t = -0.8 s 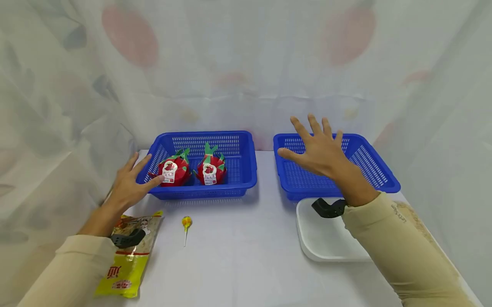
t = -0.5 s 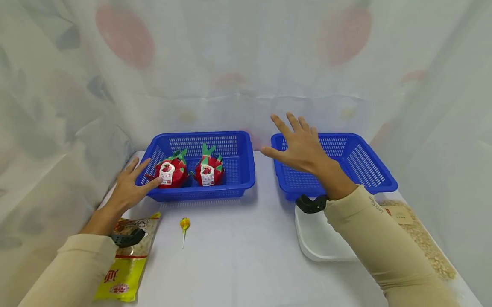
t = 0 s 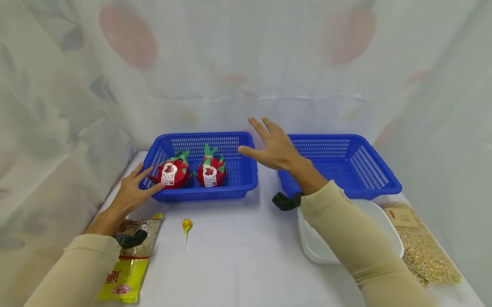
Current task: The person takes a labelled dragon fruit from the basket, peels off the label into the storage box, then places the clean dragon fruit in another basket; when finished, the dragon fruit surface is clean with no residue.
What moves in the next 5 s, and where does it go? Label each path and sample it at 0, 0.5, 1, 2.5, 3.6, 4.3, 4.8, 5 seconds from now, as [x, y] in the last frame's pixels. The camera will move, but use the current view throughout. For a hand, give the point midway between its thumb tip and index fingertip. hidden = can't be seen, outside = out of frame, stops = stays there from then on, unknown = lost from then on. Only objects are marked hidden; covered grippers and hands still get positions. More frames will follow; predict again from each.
red dragon fruit: [211, 172] [211, 172] [211, 172] [212, 169] [225, 186] [234, 238] stops
white fruit label sticker: [210, 176] [210, 176] [210, 176] [213, 171] [238, 193] [249, 246] stops
right hand: [240, 133] [217, 140] [206, 153] [206, 166] [223, 182] [233, 235] [239, 240] [239, 238]

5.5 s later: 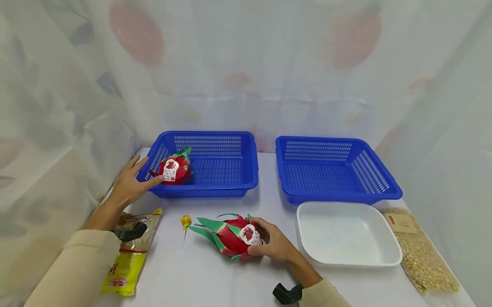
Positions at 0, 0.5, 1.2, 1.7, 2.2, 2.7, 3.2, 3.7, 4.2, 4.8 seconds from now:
left hand: [147, 167] [141, 164] [174, 195] [215, 222] [228, 229] [233, 238] stops
right hand: [241, 234] [241, 234] [242, 233] [241, 233] [241, 233] [240, 233] [239, 220] [229, 227] [234, 229] [244, 224]

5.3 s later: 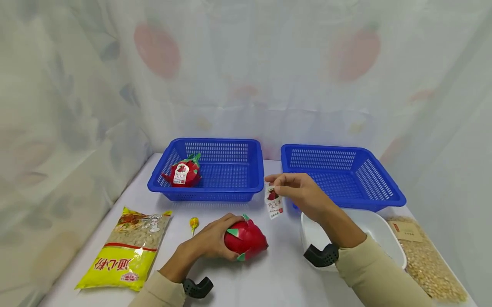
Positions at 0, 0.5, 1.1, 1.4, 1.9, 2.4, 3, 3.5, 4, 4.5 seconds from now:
white fruit label sticker: [274, 201] [305, 200] [321, 223] [319, 230] [317, 236] stops
right hand: [270, 193] [301, 193] [317, 217] [314, 225] [313, 233] [313, 237] [313, 232] [321, 220] [341, 200] [375, 178]

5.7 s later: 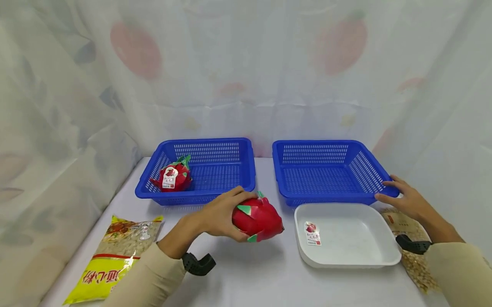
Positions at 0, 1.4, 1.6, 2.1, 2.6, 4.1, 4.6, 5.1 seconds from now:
red dragon fruit: [255, 218] [325, 178] [329, 179] [327, 185] [334, 184] [351, 181] stops
left hand: [249, 220] [322, 176] [324, 177] [322, 183] [326, 181] [323, 155] [292, 147] [249, 147]

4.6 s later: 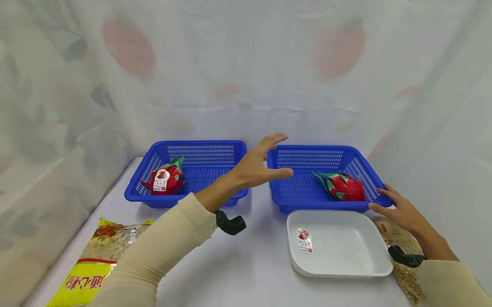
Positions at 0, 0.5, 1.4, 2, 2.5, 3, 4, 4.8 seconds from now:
left hand: [285, 154] [241, 152] [164, 164] [139, 175] [137, 185] [139, 186] unknown

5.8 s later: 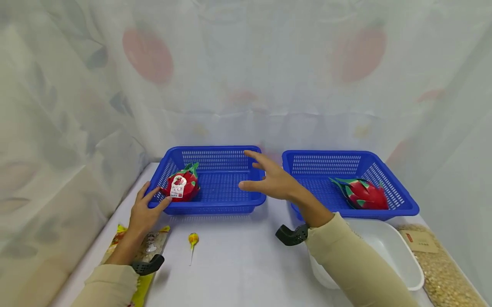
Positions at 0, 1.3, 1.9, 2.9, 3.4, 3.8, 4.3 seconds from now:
red dragon fruit: [182, 185] [182, 184] [181, 185] [182, 184] [181, 185] [185, 184] [194, 173]
right hand: [235, 167] [183, 178] [179, 181] [173, 182] [172, 182] [176, 181] [189, 169]

